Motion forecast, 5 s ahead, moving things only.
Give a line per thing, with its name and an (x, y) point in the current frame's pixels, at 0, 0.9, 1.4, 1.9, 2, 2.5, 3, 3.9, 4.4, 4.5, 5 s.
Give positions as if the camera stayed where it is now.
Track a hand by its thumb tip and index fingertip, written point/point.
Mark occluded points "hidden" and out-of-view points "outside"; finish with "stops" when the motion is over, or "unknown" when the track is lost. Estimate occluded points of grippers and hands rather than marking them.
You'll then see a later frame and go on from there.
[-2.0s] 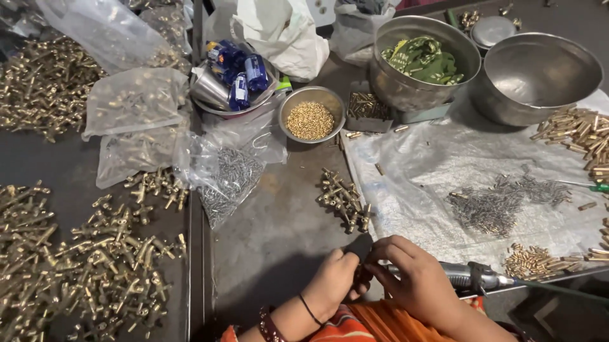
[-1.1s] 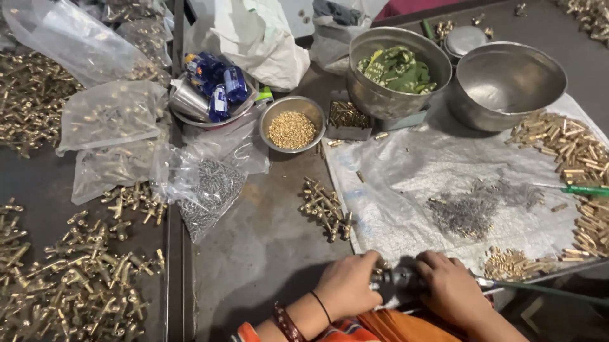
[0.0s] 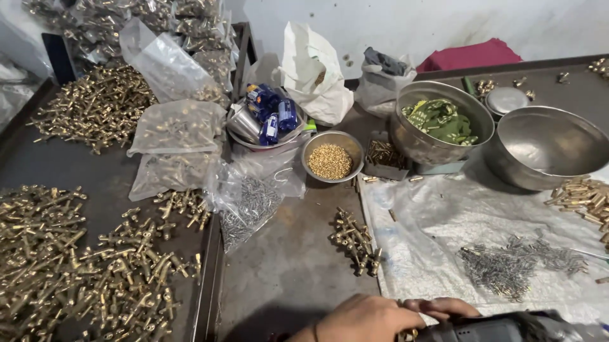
grey pneumatic screwdriver: (490, 332) outside outside outside outside outside outside (479, 331) (460, 321) (457, 325) (463, 326)
brass valve fitting: (407, 334) (373, 310) (356, 298) (355, 300) (354, 302) (351, 308) hidden hidden hidden hidden hidden
brass valve fitting: hidden hidden (391, 307) (391, 307) (391, 307) (391, 307) (391, 307) (375, 293) (346, 278) (342, 279) (337, 291)
left hand: (411, 340)/(420, 327) (398, 305)/(415, 302) (358, 275)/(374, 294) (356, 273)/(376, 289) (356, 274)/(375, 288) (355, 281)/(372, 294) (184, 237)/(173, 230) (356, 296)/(366, 285) (354, 260)/(359, 269) (348, 260)/(357, 282) (341, 265)/(358, 285)
right hand: (451, 326)/(435, 306) outside/(427, 308) outside/(444, 324) outside/(444, 329) outside/(445, 330) outside/(429, 333) outside/(470, 312) (435, 333)/(448, 305) (413, 328)/(426, 292) (414, 335)/(424, 297) (441, 339)/(435, 296)

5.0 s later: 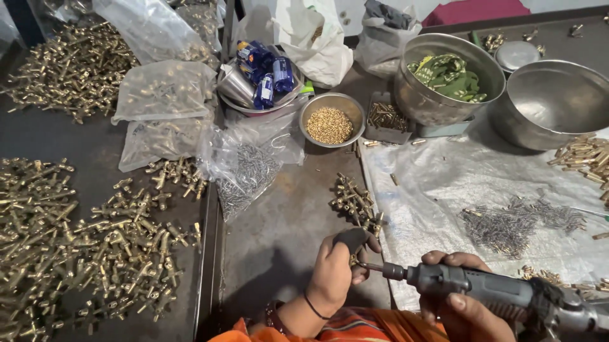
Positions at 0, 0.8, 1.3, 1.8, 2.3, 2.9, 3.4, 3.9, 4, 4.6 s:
grey pneumatic screwdriver: (485, 290) (463, 271) (465, 270) (457, 281) (440, 309) (432, 293) (461, 274) (486, 299) (488, 302) (484, 291)
brass valve fitting: (354, 260) (341, 264) (349, 271) hidden hidden hidden hidden hidden hidden hidden
brass valve fitting: hidden hidden hidden hidden hidden (318, 177) (351, 246) (360, 256) (360, 259) (360, 283)
left hand: (355, 233)/(373, 252) (339, 247)/(359, 246) (340, 259)/(362, 252) (315, 257)/(323, 242) (315, 213)/(310, 193) (332, 188)/(336, 178) (353, 226)/(367, 243) (363, 228)/(373, 246) (364, 232)/(379, 257) (361, 261)/(381, 261)
right hand: (459, 302)/(452, 260) (445, 283)/(433, 245) (447, 275)/(431, 246) (427, 299)/(417, 261) (407, 313)/(406, 288) (416, 288)/(402, 278) (420, 286)/(431, 250) (454, 309)/(456, 269) (457, 312)/(456, 270) (465, 299)/(450, 261)

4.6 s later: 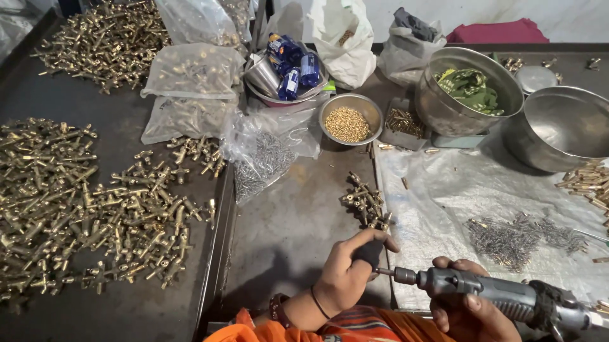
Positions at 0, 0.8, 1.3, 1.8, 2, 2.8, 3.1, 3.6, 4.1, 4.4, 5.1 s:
grey pneumatic screwdriver: (490, 294) (444, 298) (427, 290) (449, 284) (468, 280) (481, 285) (482, 288) (482, 290) (462, 295) (458, 303) (472, 283)
brass valve fitting: hidden (356, 196) (351, 197) (336, 233) (354, 243) (356, 257) (357, 261) (360, 264) hidden hidden hidden
brass valve fitting: hidden hidden hidden hidden hidden (353, 212) (353, 212) (353, 212) (353, 212) (355, 222) (360, 242)
left hand: (375, 249)/(394, 251) (288, 192)/(289, 178) (347, 205)/(349, 193) (339, 218)/(344, 217) (360, 225)/(365, 243) (363, 230)/(380, 245) (363, 232)/(382, 245) (359, 246)/(381, 247) (204, 184)/(189, 170) (355, 209)/(347, 200) (362, 225)/(366, 231)
right hand: (471, 299)/(458, 263) (406, 285)/(409, 273) (412, 285)/(406, 278) (404, 289)/(412, 267) (419, 289)/(432, 255) (454, 296)/(450, 256) (452, 300)/(449, 259) (451, 305)/(447, 262) (415, 302)/(425, 274) (406, 310)/(415, 282) (423, 288)/(436, 259)

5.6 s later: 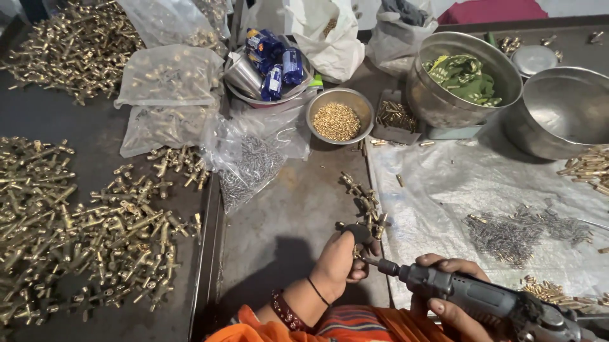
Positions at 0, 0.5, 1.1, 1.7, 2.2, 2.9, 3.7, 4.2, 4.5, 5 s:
grey pneumatic screwdriver: (476, 295) (477, 309) (465, 308) (452, 311) (464, 287) (473, 289) (481, 306) (463, 302) (446, 300) (449, 296)
brass valve fitting: (344, 226) (344, 226) (344, 226) (355, 224) (346, 241) (354, 243) (359, 271) hidden hidden hidden
brass valve fitting: (353, 186) (353, 186) (353, 186) (353, 186) (353, 186) (353, 186) (353, 186) (353, 186) (353, 186) (322, 196)
left hand: (362, 229)/(370, 250) (361, 240)/(375, 253) (208, 210)/(206, 215) (356, 239)/(366, 224) (348, 233)/(356, 236) (356, 219)/(371, 242) (366, 242)/(380, 256) (206, 203)/(195, 207) (297, 215)/(293, 191) (342, 214)/(344, 212)
right hand: (431, 304)/(442, 270) (432, 315)/(441, 279) (416, 316)/(427, 284) (404, 315)/(417, 285) (420, 290)/(436, 259) (437, 300)/(440, 260) (447, 316)/(445, 274) (419, 310)/(426, 278) (400, 308)/(408, 282) (403, 302)/(412, 276)

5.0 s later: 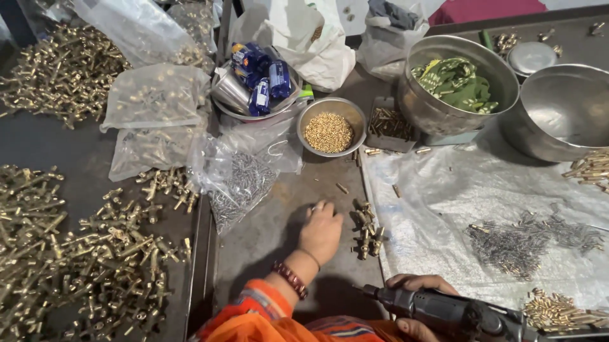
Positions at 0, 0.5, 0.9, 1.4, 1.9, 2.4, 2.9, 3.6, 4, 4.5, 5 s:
grey pneumatic screwdriver: (445, 312) (435, 308) (443, 312) (464, 308) (469, 312) (458, 338) outside outside (436, 330) (448, 321) (451, 297)
brass valve fitting: (314, 209) (302, 235) (322, 259) (343, 271) (346, 272) (345, 274) (345, 283) (340, 285) hidden hidden hidden
brass valve fitting: hidden hidden hidden hidden hidden hidden hidden hidden hidden (352, 234) (343, 265)
left hand: (336, 227)/(338, 224) (309, 243)/(310, 231) (326, 244)/(330, 250) (345, 251)/(357, 265) (346, 249)/(362, 267) (349, 253)/(364, 268) (353, 262)/(368, 275) (343, 261)/(360, 269) (269, 217)/(269, 199) (344, 239)/(355, 229) (341, 250)/(356, 263)
right hand: (398, 320)/(406, 292) (389, 321)/(394, 289) (390, 319)/(398, 290) (417, 316)/(423, 281) (430, 325)/(433, 285) outside/(428, 322) outside outside/(413, 340) (399, 341)/(401, 312) (412, 328)/(418, 300) (410, 310)/(416, 273)

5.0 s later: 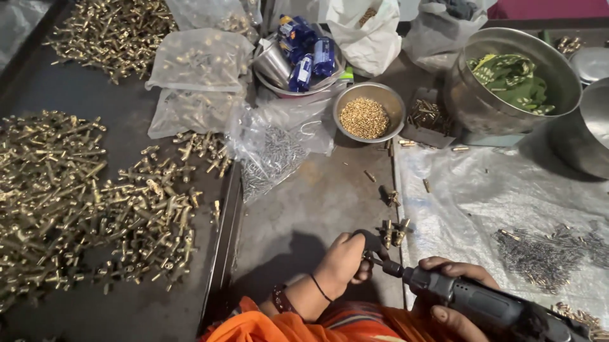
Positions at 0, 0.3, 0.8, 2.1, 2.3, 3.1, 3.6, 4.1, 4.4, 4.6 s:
grey pneumatic screwdriver: (481, 303) (489, 312) (491, 313) (499, 316) (497, 319) outside (463, 327) (470, 330) (470, 325) (480, 305)
brass valve fitting: (367, 256) (364, 260) (363, 272) (366, 274) (364, 275) (370, 284) hidden hidden hidden hidden
brass valve fitting: (392, 198) (392, 198) (392, 198) (392, 198) (392, 198) (392, 198) (392, 198) (390, 200) (352, 192) (358, 242)
left hand: (366, 241)/(381, 256) (366, 239)/(382, 255) (368, 245)/(385, 259) (368, 249)/(390, 256) (368, 245)/(389, 255) (371, 266)/(391, 274) (283, 207)/(280, 192) (376, 205)/(392, 199) (349, 200)/(354, 190) (356, 229)/(367, 233)
right hand: (434, 309)/(446, 274) (451, 321)/(459, 277) (457, 325)/(458, 281) (472, 327)/(468, 280) (463, 332)/(465, 286) outside/(445, 318) (426, 338)/(436, 305) (430, 339)/(441, 306) (427, 328)/(439, 298) (436, 309)/(452, 278)

